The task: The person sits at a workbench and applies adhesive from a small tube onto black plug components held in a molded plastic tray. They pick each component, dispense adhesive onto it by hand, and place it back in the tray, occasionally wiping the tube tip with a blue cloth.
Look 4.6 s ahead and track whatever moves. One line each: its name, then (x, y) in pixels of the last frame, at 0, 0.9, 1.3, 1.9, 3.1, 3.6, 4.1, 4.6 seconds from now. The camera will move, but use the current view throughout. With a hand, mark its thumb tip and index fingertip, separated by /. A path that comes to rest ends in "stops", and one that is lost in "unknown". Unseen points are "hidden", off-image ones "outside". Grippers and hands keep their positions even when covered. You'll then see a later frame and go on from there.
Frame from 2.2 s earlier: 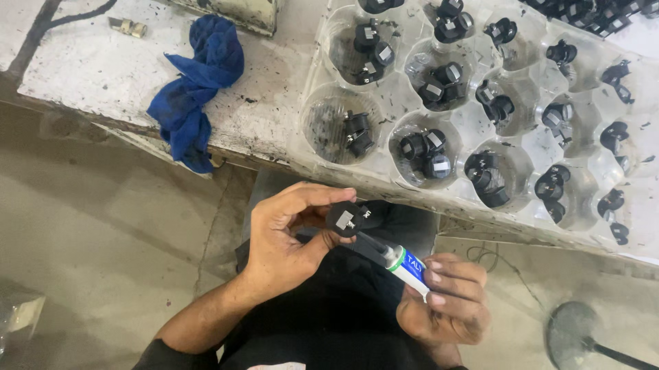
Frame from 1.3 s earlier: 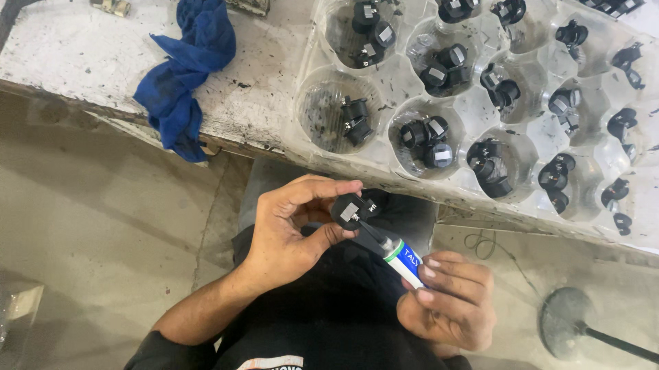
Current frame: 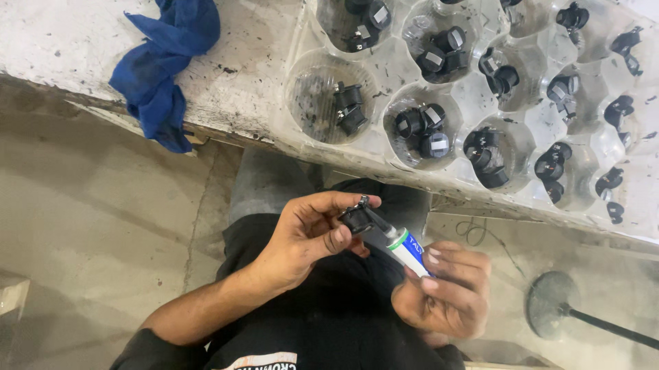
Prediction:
white and blue adhesive tube: (406, 250) (641, 342) hidden hidden hidden hidden hidden hidden
black plug component: (356, 218) (245, 46) (192, 31) (101, 3) stops
left hand: (347, 233)/(362, 201) (211, 62)/outside unknown
right hand: (415, 256)/(432, 276) outside unknown

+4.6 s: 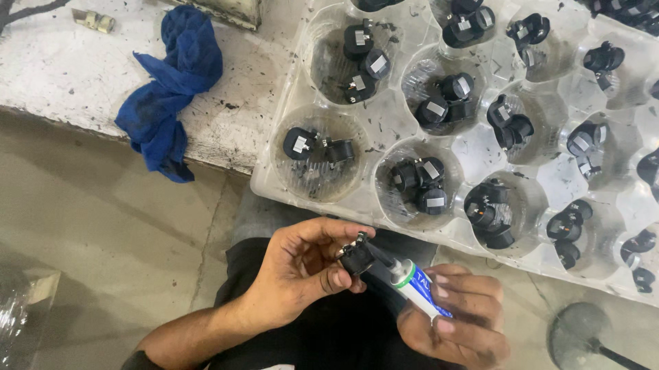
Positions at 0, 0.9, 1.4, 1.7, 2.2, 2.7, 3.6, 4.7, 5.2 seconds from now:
white and blue adhesive tube: (413, 283) (458, 290) (472, 289) (483, 301) (453, 304) (459, 296) (429, 333) (421, 334) (450, 367)
black plug component: (355, 257) (309, 175) (311, 182) (297, 202) stops
black plug component: (339, 151) (339, 151) (339, 151) (320, 149) (324, 171) (329, 195) (352, 230) (362, 227) (372, 256)
left hand: (348, 278)/(365, 233) (290, 191)/(315, 156) (290, 195)/(324, 165) (338, 170)/(331, 134) (328, 175)/(309, 145) (315, 222)/(316, 153) (321, 271)/(349, 217) (343, 288)/(363, 228) (345, 337)/(370, 275)
right hand: (422, 285)/(456, 315) (470, 300)/(511, 322) (486, 308)/(518, 324) (500, 319)/(533, 335) (471, 322)/(506, 333) (469, 307)/(500, 320) (434, 344)/outside (422, 351)/outside outside

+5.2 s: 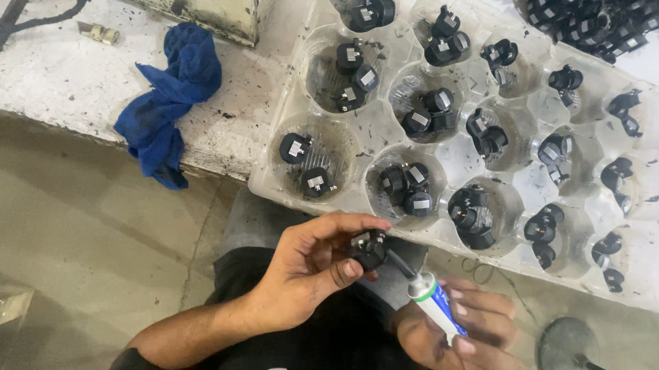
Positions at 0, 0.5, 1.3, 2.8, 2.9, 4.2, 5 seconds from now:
white and blue adhesive tube: (432, 299) (418, 295) (465, 319) (502, 294) (491, 296) (413, 311) (451, 337)
black plug component: (367, 249) (362, 258) (355, 184) hidden hidden (311, 187) (311, 187)
black plug component: (392, 180) (392, 180) (392, 180) (361, 189) (355, 214) (357, 247) (368, 276)
left hand: (358, 267)/(375, 224) (349, 272)/(369, 235) (350, 211)/(357, 164) (401, 218)/(415, 183) (370, 235)/(384, 200) (346, 267)/(366, 223) (372, 305)/(381, 252)
right hand: (440, 309)/(466, 329) (428, 297)/(453, 325) (480, 322)/(510, 353) (518, 303)/(547, 313) (502, 298)/(534, 320) (424, 335)/(454, 347) (455, 347)/(484, 368)

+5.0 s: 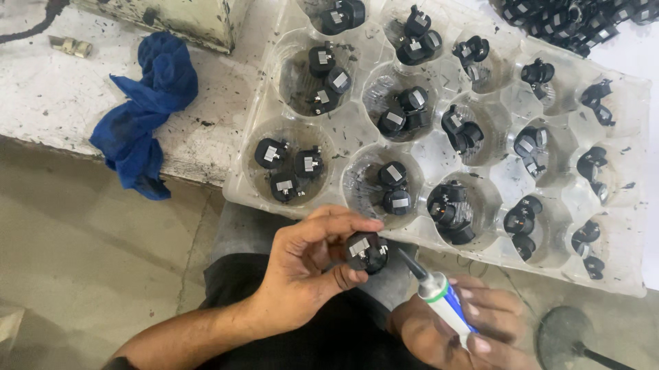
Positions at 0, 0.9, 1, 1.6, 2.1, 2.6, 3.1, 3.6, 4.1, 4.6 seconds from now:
white and blue adhesive tube: (444, 301) (412, 286) (412, 285) (508, 317) (505, 313) (473, 296) (433, 292) (425, 299) (421, 303) (422, 304)
black plug component: (364, 251) (355, 251) (352, 248) (370, 191) (359, 192) (350, 194) stops
black plug component: (397, 201) (397, 201) (397, 201) (397, 201) (390, 221) (380, 249) (353, 238) (360, 234) stops
left hand: (369, 273)/(375, 224) (339, 263)/(359, 231) (334, 257)/(358, 229) (357, 211)/(352, 185) (395, 225)/(393, 222) (377, 264)/(370, 237) (366, 254)/(365, 195) (362, 251)/(377, 204) (362, 256)/(377, 209) (360, 260)/(376, 209)
right hand: (448, 308)/(475, 326) (423, 292)/(455, 316) (417, 293)/(455, 314) (526, 335)/(548, 350) (523, 333)/(549, 345) (485, 304)/(503, 323) (440, 305)/(473, 322) (430, 295)/(467, 327) (430, 306)/(461, 336) (433, 304)/(461, 333)

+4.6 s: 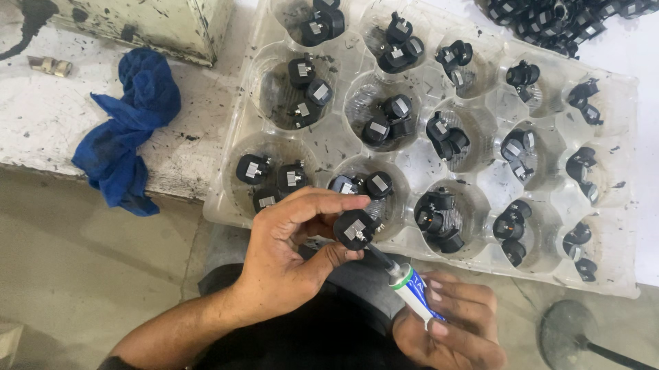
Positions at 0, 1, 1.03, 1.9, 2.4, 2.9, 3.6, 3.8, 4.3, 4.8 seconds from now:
white and blue adhesive tube: (411, 289) (420, 292) (420, 292) (508, 330) (501, 326) (482, 314) (403, 323) (399, 331) (395, 336) (394, 337)
black plug component: (354, 229) (365, 255) (365, 255) (380, 219) (373, 241) stops
black plug component: (379, 184) (379, 184) (379, 184) (384, 193) (386, 199) (403, 235) (326, 265) (329, 268) stops
left hand: (352, 251)/(364, 203) (354, 271)/(372, 233) (354, 272)/(372, 234) (364, 237)/(394, 213) (398, 221)/(368, 190) (394, 267)/(391, 223) (321, 279)/(329, 241) (320, 285)/(333, 241) (320, 293)/(337, 245) (321, 294)/(334, 246)
right hand: (421, 288)/(445, 313) (430, 303)/(460, 322) (428, 302)/(459, 322) (526, 341)/(550, 360) (517, 341)/(546, 356) (492, 325)/(515, 337) (405, 334)/(442, 352) (395, 334)/(439, 362) (398, 347)/(435, 365) (399, 347)/(431, 368)

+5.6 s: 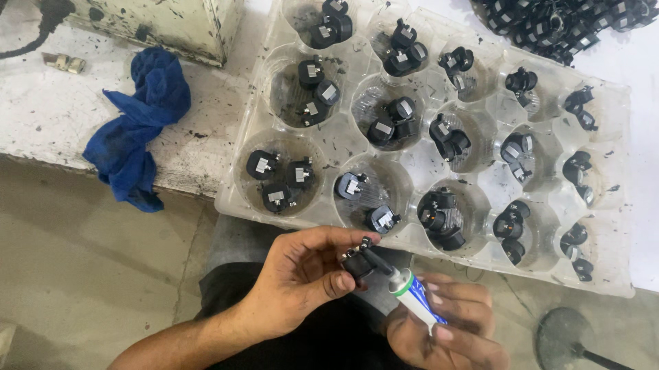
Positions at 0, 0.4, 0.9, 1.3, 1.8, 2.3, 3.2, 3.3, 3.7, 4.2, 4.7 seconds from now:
white and blue adhesive tube: (412, 296) (410, 291) (461, 307) (471, 315) (470, 306) (484, 293) (448, 265) (446, 270) (427, 273) (383, 268) (375, 266)
black plug component: (358, 261) (353, 257) (353, 234) (392, 171) (383, 188) (374, 175) stops
black plug component: (310, 72) (310, 72) (310, 72) (310, 72) (310, 72) (306, 77) (299, 86) (299, 87) (294, 161) (314, 223) (318, 219)
left hand: (349, 279)/(364, 237) (339, 273)/(355, 235) (356, 255)/(362, 213) (380, 172)/(413, 167) (382, 164)/(399, 176) (361, 138)/(371, 139) (286, 86)/(301, 82) (285, 88)/(298, 82) (307, 183)/(306, 138) (316, 228)/(313, 195) (314, 229)/(318, 188)
right hand: (424, 301)/(453, 324) (414, 293)/(447, 316) (471, 314)/(509, 331) (480, 327)/(517, 345) (482, 318)/(503, 335) (493, 306)/(516, 320) (461, 279)/(488, 290) (462, 282)/(489, 293) (435, 277)/(467, 292) (378, 277)/(410, 289) (375, 274)/(401, 285)

